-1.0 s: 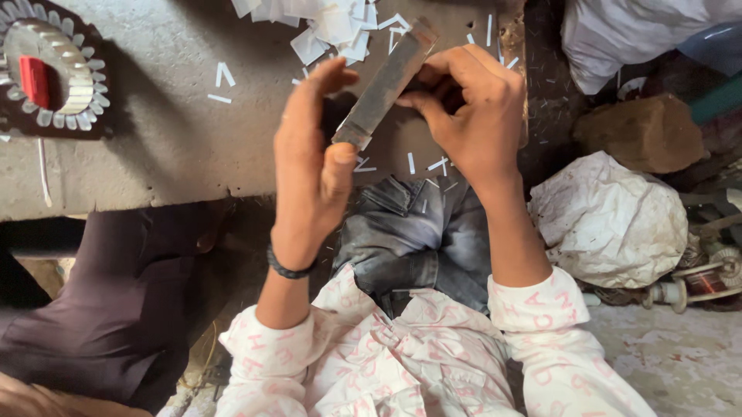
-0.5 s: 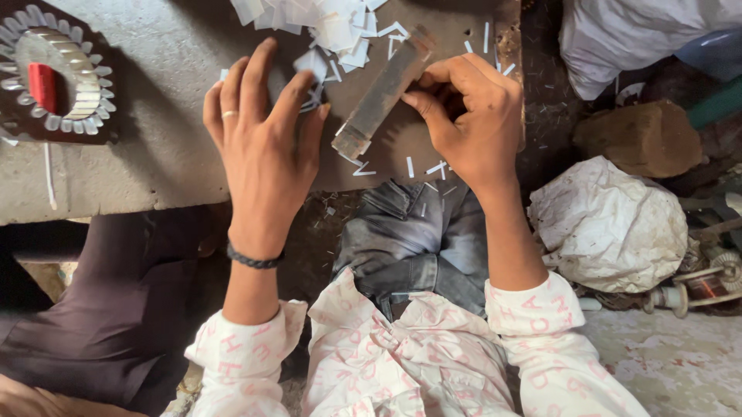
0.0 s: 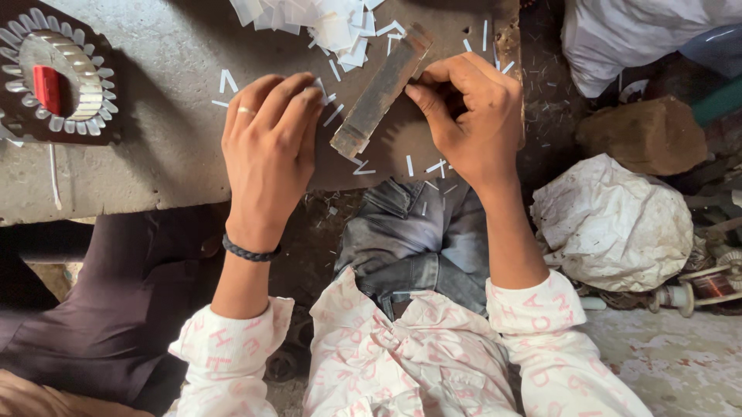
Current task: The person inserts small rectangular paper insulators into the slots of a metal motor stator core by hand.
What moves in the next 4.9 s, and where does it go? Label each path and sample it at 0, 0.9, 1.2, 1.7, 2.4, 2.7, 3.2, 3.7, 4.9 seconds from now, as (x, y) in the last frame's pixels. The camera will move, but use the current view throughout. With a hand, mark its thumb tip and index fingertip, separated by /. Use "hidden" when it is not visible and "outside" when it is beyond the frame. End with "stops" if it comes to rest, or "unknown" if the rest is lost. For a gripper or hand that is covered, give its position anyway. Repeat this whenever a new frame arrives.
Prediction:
metal stator core: (379, 94) (379, 94) (379, 94) (379, 94) (379, 94) (379, 94) (379, 94) (372, 113) (387, 86)
small white paper insulator: hidden hidden (302, 103) (322, 205) (395, 208) (395, 221) (415, 195) (417, 165) hidden
left hand: (313, 107)/(315, 93) (330, 110)/(311, 59) (325, 149)/(306, 110) (312, 207)/(310, 198) (390, 215)/(386, 205) (382, 227)/(387, 226) (325, 175)/(330, 167) (374, 122)/(341, 144) (410, 78)/(384, 62)
right hand: (409, 85)/(426, 82) (411, 84)/(427, 84) (411, 85)/(426, 86) (404, 147)/(415, 135) (407, 200)/(414, 199) (405, 215)/(402, 209) (423, 192)/(428, 187) (425, 166)/(435, 158) (405, 119)/(407, 110)

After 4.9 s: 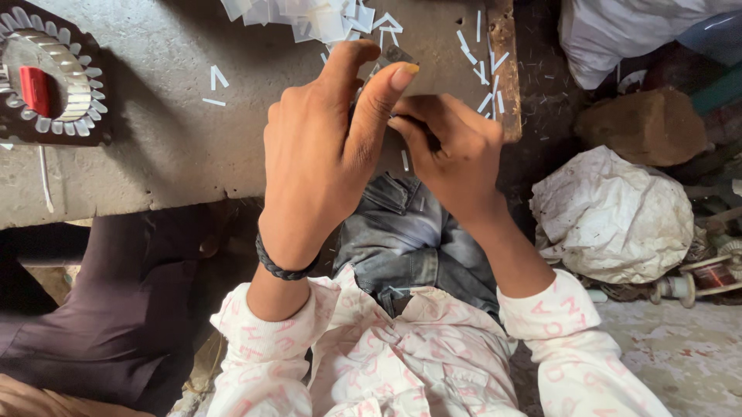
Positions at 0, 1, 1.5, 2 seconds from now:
metal stator core: (380, 79) (327, 164) (361, 112) (398, 87)
small white paper insulator: hidden (342, 46) (404, 122) (408, 171)
left hand: (404, 69)/(377, 53) (280, 234)/(312, 135) (349, 120)/(315, 68) (338, 100)/(308, 78)
right hand: (400, 112)/(402, 103) (369, 91)/(352, 68) (393, 174)/(414, 138) (418, 176)/(419, 176)

